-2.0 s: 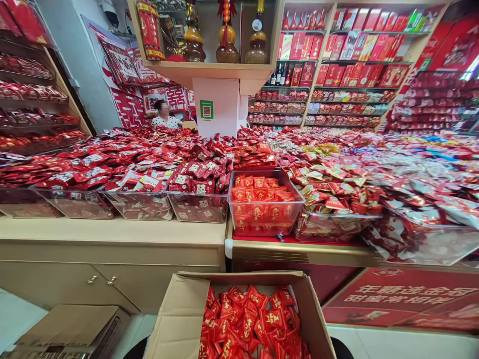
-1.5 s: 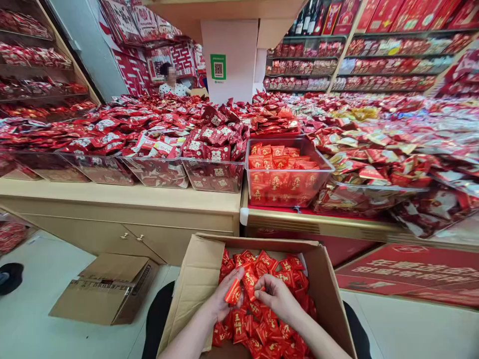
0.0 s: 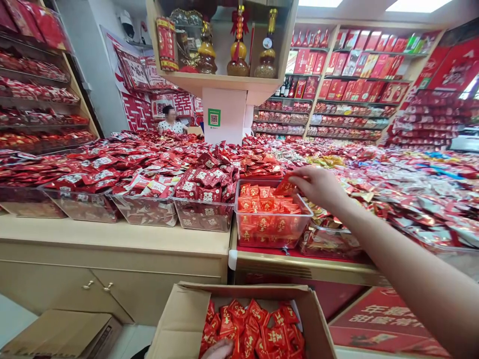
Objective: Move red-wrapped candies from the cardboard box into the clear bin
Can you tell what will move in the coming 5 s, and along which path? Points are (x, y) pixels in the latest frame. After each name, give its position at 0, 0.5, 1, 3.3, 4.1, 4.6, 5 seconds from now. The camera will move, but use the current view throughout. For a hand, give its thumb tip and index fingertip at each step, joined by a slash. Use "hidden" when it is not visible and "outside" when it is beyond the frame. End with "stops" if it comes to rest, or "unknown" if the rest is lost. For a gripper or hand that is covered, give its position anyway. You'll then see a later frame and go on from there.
red-wrapped candy: (284, 187) (280, 200) hidden hidden hidden hidden hidden
red-wrapped candy: hidden hidden (226, 342) (290, 192) hidden hidden hidden
small bunch of red-wrapped candies: hidden hidden hidden hidden hidden outside (240, 358)
right hand: (293, 180)/(289, 179) (279, 193)/(277, 194) (279, 190)/(278, 186) (294, 187)/(289, 189) outside/(259, 353) outside outside

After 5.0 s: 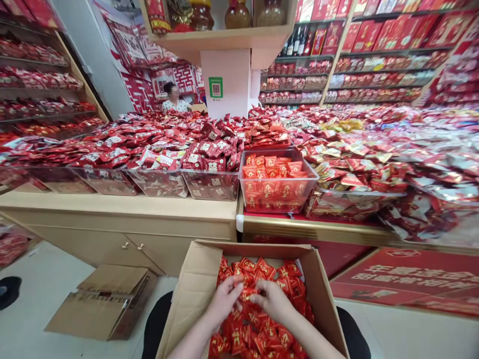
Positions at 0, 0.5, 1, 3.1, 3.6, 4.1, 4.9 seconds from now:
small bunch of red-wrapped candies: hidden hidden hidden hidden hidden (248, 313) (249, 297)
left hand: (243, 284)/(243, 279) (234, 272)/(231, 287) (233, 271)/(232, 285) unknown
right hand: (253, 295)/(257, 300) (256, 281)/(260, 297) (251, 295)/(256, 288) (240, 191)/(238, 193) unknown

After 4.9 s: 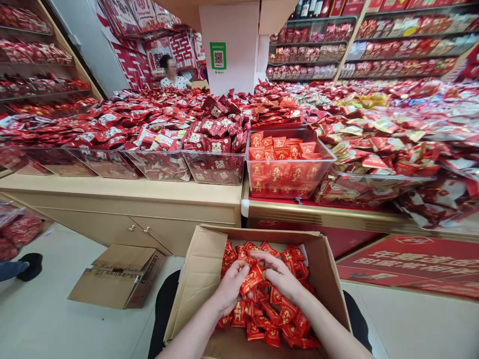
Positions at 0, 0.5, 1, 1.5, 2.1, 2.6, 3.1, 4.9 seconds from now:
small bunch of red-wrapped candies: (252, 279) (253, 275) (252, 277) (261, 280) (279, 292) (259, 282) (273, 276) (270, 139)
left hand: (249, 265)/(250, 268) (249, 268)/(249, 263) (243, 263)/(249, 260) (261, 278)/(258, 257) (278, 297)/(276, 261) (258, 265)/(260, 258) (272, 273)/(286, 283) unknown
right hand: (262, 272)/(253, 256) (254, 271)/(251, 258) (299, 249)/(296, 248) (301, 278)/(298, 264) (318, 278)/(315, 279) (387, 290)/(391, 286) (281, 255)/(270, 262) (266, 134)/(270, 136)

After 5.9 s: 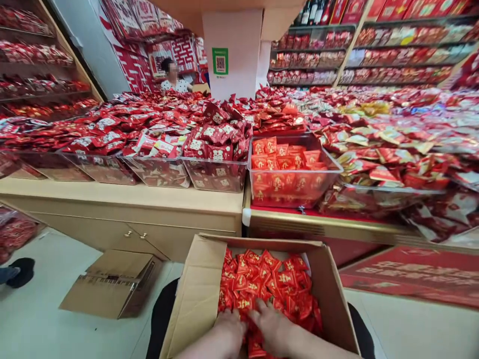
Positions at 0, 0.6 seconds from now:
left hand: outside/(250, 330) (252, 317)/(252, 293)
right hand: (270, 352)/(249, 318) (265, 305)/(259, 309)

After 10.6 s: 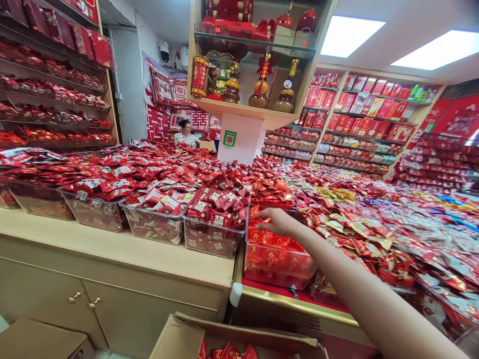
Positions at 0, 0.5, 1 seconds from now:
right hand: (258, 224)/(254, 219) (257, 241)/(254, 243) unknown

